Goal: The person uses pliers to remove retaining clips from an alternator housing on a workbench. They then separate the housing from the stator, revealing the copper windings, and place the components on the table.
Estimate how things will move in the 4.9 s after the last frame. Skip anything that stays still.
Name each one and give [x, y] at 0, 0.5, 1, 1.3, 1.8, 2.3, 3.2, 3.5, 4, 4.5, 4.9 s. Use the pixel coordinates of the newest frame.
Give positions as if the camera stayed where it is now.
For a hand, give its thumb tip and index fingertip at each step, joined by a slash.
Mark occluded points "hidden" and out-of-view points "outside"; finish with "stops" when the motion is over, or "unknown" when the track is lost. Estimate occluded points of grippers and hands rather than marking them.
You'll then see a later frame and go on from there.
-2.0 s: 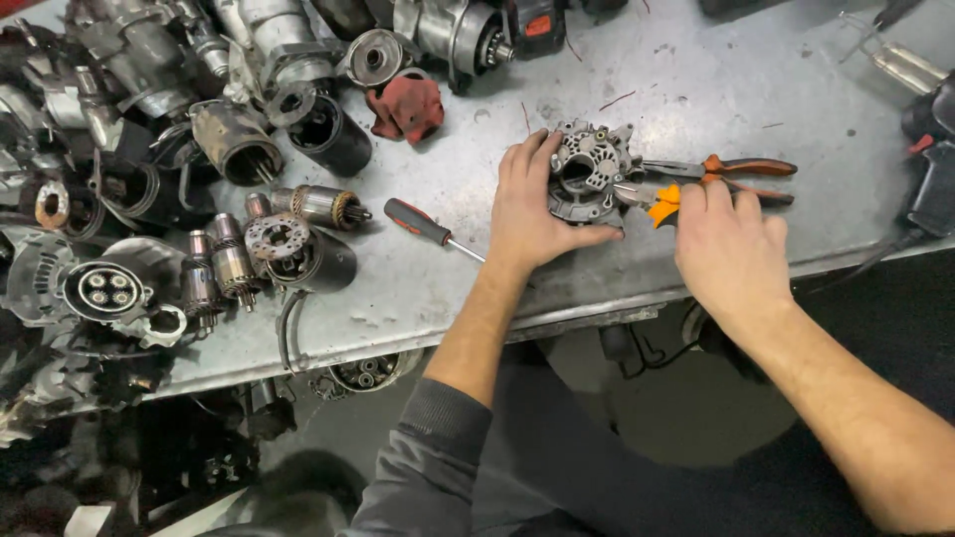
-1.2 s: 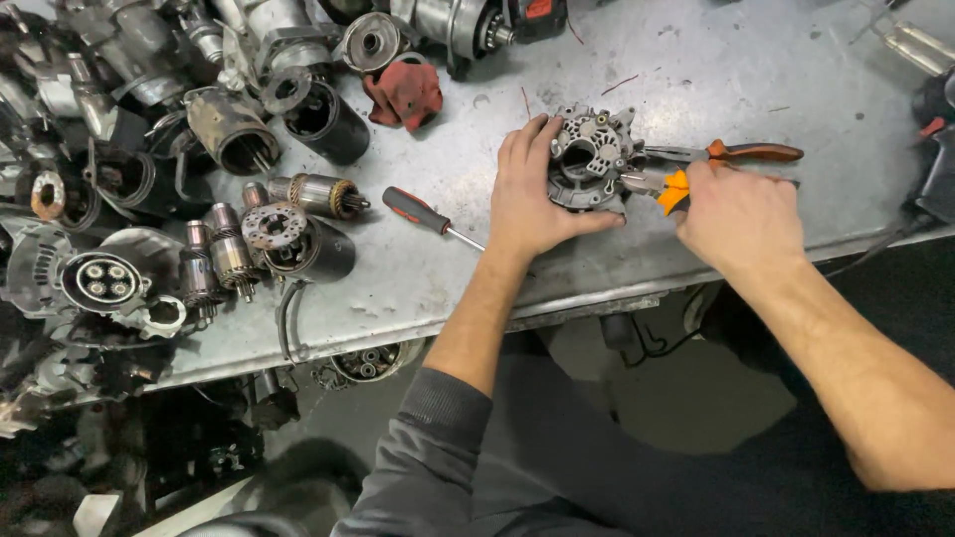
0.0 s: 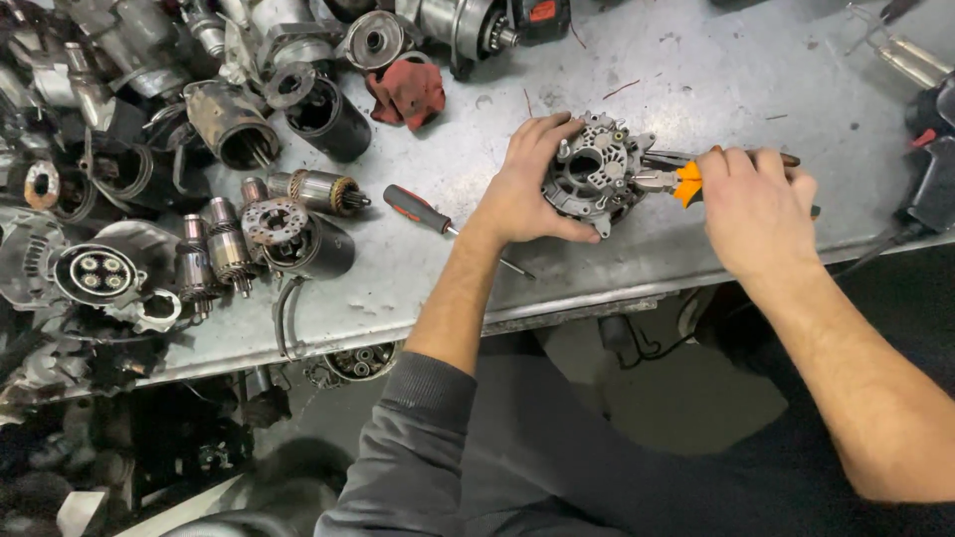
yellow-orange handled cutting pliers: [688, 182] [684, 185] [685, 181] [715, 168] [698, 195] [685, 221] [674, 226] [671, 227] [682, 223] [676, 225] [670, 226]
right hand: [721, 194]/[710, 169] [710, 206]/[708, 173] [700, 200]/[709, 178] [701, 188]/[734, 168] [688, 215]/[714, 188] [677, 246]/[701, 217] [710, 237]/[704, 219] [709, 241]/[702, 217] [712, 246]/[710, 214] [701, 243]/[707, 219] [701, 253]/[712, 232]

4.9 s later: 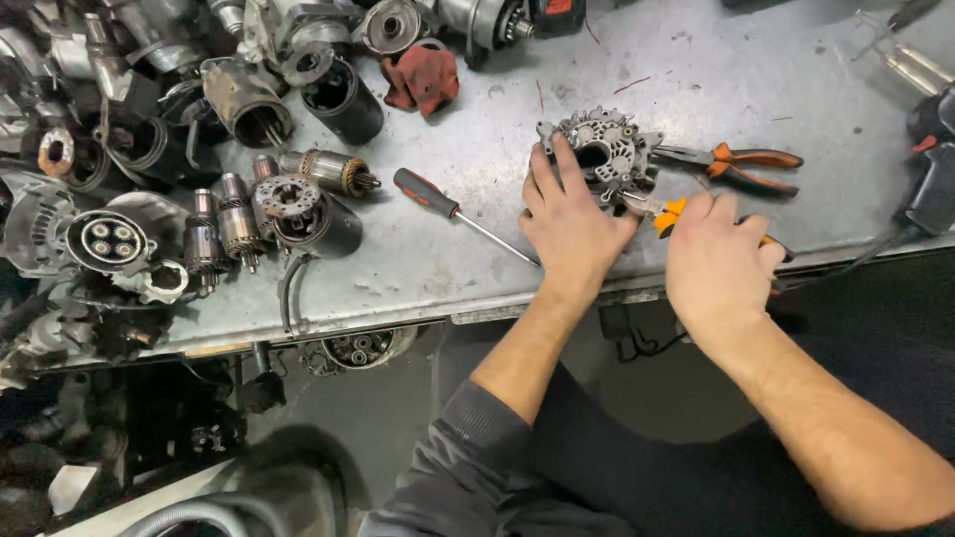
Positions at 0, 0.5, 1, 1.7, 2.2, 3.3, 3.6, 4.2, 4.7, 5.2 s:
silver alternator housing: [600, 161] [620, 182] [606, 191] [604, 192] [605, 192] [587, 195] stops
yellow-orange handled cutting pliers: [670, 218] [732, 197] [697, 206] [686, 212] [701, 198] [686, 204] [693, 201] [678, 212] [672, 217] [683, 209]
left hand: [637, 206]/[555, 135] [596, 249]/[587, 126] [559, 259]/[602, 131] [559, 261]/[602, 130] [561, 259]/[602, 132] [598, 250]/[582, 178] [587, 263]/[596, 192] stops
right hand: [699, 245]/[711, 225] [760, 227]/[764, 198] [730, 222]/[720, 181] [719, 221]/[717, 202] [698, 222]/[723, 188] [710, 224]/[709, 195] [720, 222]/[716, 187] [711, 220]/[703, 199] [695, 224]/[699, 207] [713, 212]/[703, 191]

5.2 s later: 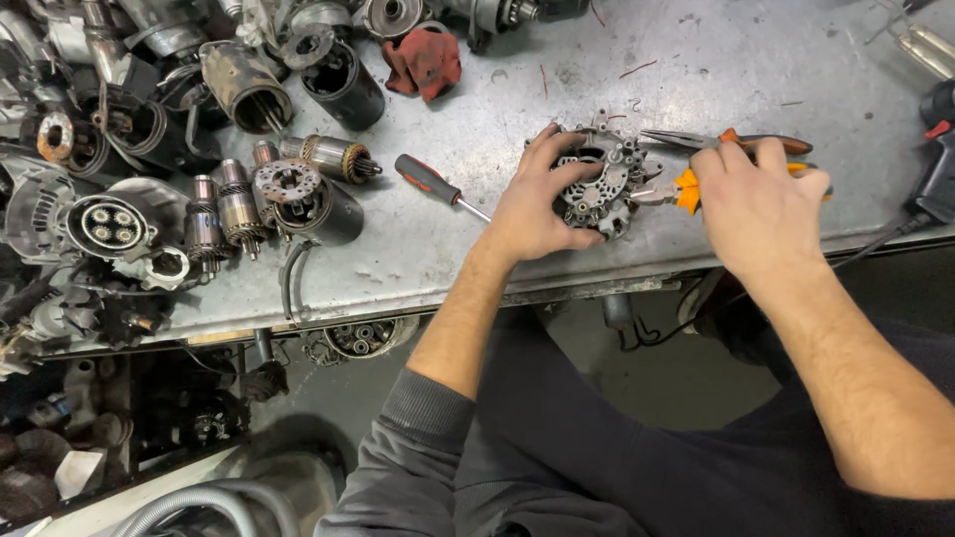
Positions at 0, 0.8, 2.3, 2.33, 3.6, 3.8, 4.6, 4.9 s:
yellow-orange handled cutting pliers: [688, 191] [683, 192] [812, 143] [811, 150] [685, 203] [685, 202] [685, 199] [716, 170]
right hand: [719, 193]/[708, 172] [709, 195]/[711, 184] [849, 90]/[782, 125] [843, 91]/[787, 124] [735, 214]/[685, 175] [730, 220]/[683, 175] [698, 218]/[708, 192] [705, 192]/[732, 157]

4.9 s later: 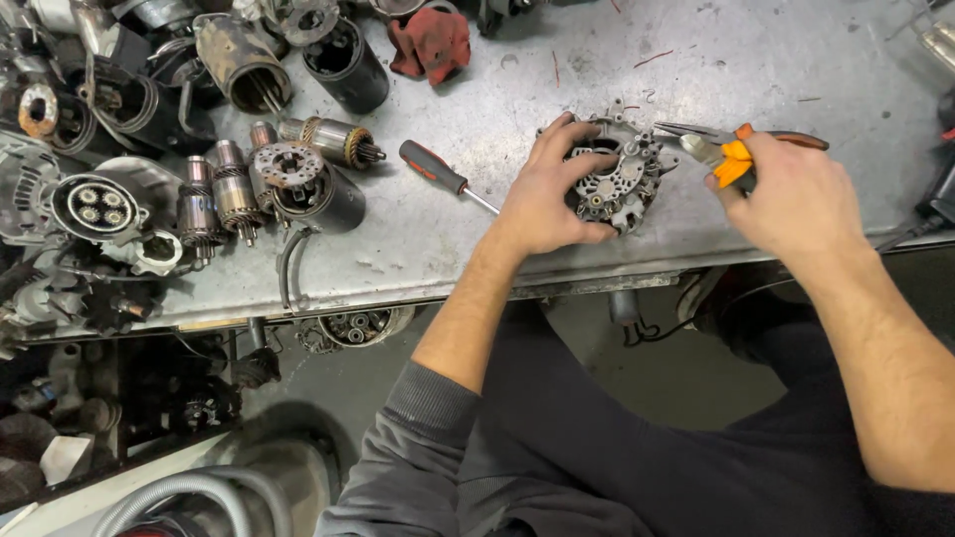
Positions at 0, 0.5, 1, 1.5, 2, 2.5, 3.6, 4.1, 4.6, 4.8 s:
yellow-orange handled cutting pliers: [731, 163] [723, 179] [726, 188] [725, 188] [725, 191] [716, 193] [711, 193] [734, 170] [734, 179] [729, 181]
left hand: [606, 236]/[615, 160] [589, 248]/[622, 169] [634, 217]/[614, 173] [632, 216]/[610, 171] [628, 218]/[603, 175] [628, 218]/[606, 175] [628, 217]/[606, 174] [604, 238]/[557, 159] [583, 234]/[589, 155] [578, 248]/[586, 153]
right hand: [719, 185]/[748, 150] [711, 201]/[738, 172] [706, 209]/[728, 184] [703, 212]/[725, 188] [723, 211]/[716, 168] [739, 215]/[711, 164] [719, 210]/[722, 188] [732, 198]/[747, 155] [719, 209]/[744, 175] [703, 211]/[728, 183]

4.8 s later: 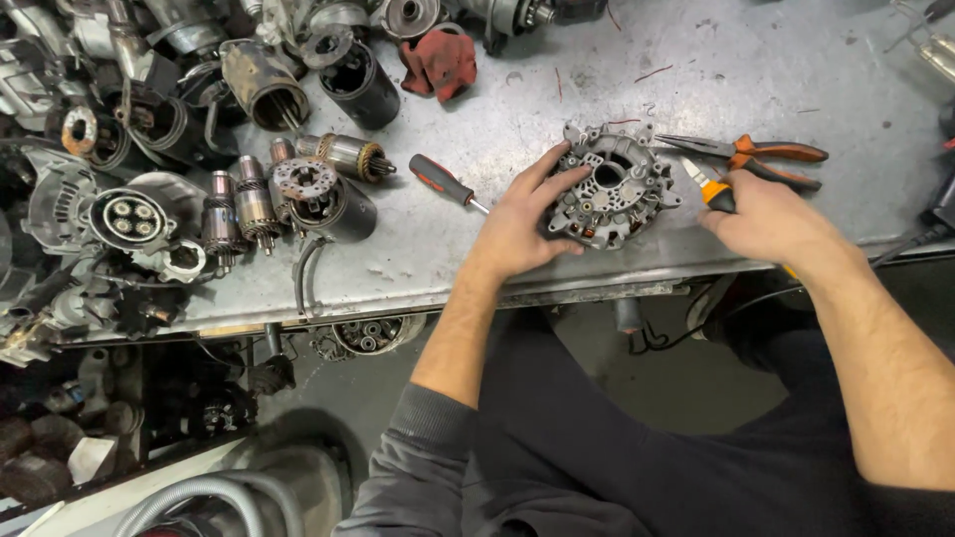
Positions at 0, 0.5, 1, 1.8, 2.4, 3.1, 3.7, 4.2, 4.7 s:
silver alternator housing: [612, 185] [613, 177] [611, 176] [606, 180] [613, 176] [578, 174] [618, 186] [615, 206] [615, 206]
yellow-orange handled cutting pliers: [716, 192] [710, 199] [729, 212] [795, 244] stops
stator ring with copper windings: hidden hidden hidden hidden hidden [523, 215] [553, 235] [553, 263] [556, 264]
left hand: [579, 259]/[585, 168] [610, 253]/[589, 171] [590, 246]/[584, 172] [606, 244]/[545, 162] [665, 223]/[617, 161] [594, 239]/[567, 165] [625, 252]/[598, 154] [632, 286]/[600, 182] [623, 276]/[603, 189]
right hand: [703, 222]/[728, 195] [715, 227]/[742, 186] [719, 228]/[737, 203] [671, 184]/[690, 152] [657, 158]/[639, 164] [627, 167]/[622, 159] [684, 141]/[623, 140] [679, 162]/[611, 160] [676, 165]/[608, 167]

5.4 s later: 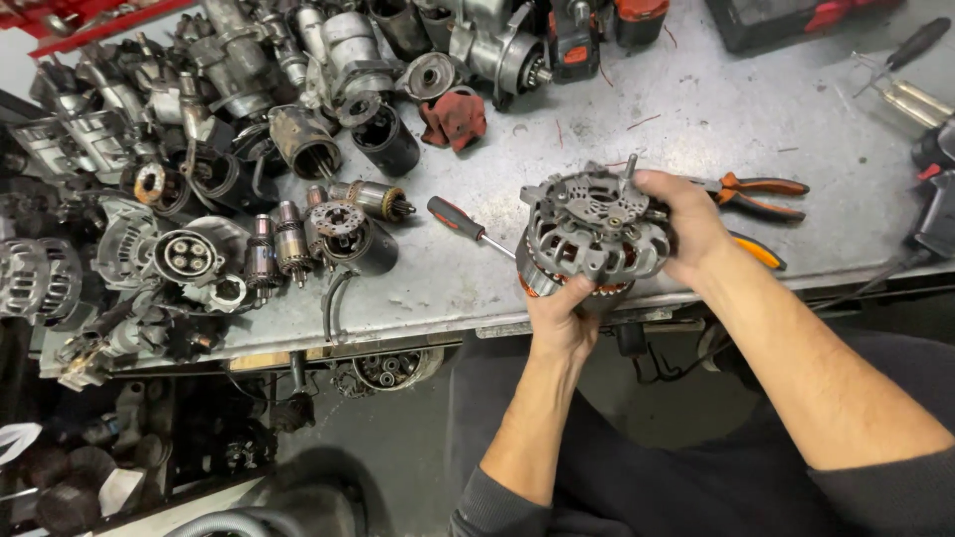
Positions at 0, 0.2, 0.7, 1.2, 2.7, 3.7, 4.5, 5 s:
silver alternator housing: [597, 224] [585, 223] [677, 115] [588, 194] [623, 224] stops
yellow-orange handled cutting pliers: [751, 248] [751, 248] [751, 248] [751, 248] [751, 248] [751, 248] [751, 248] [714, 215]
stator ring with copper windings: [561, 280] [555, 276] [559, 281] [538, 279] [569, 277] [617, 231] [625, 240] [618, 240]
left hand: [596, 277]/[569, 219] [588, 276]/[561, 221] [563, 277]/[553, 252] [549, 270]/[527, 256] [575, 281]/[564, 260] [581, 226]/[603, 232] [617, 225]/[619, 233] [624, 228]/[619, 227]
right hand: [649, 169]/[605, 179] [630, 167]/[599, 177] [742, 79]/[692, 82] [633, 158]/[664, 166] [612, 247]/[598, 232] [684, 202]/[673, 187] [675, 216]/[662, 203] [697, 227]/[710, 180]

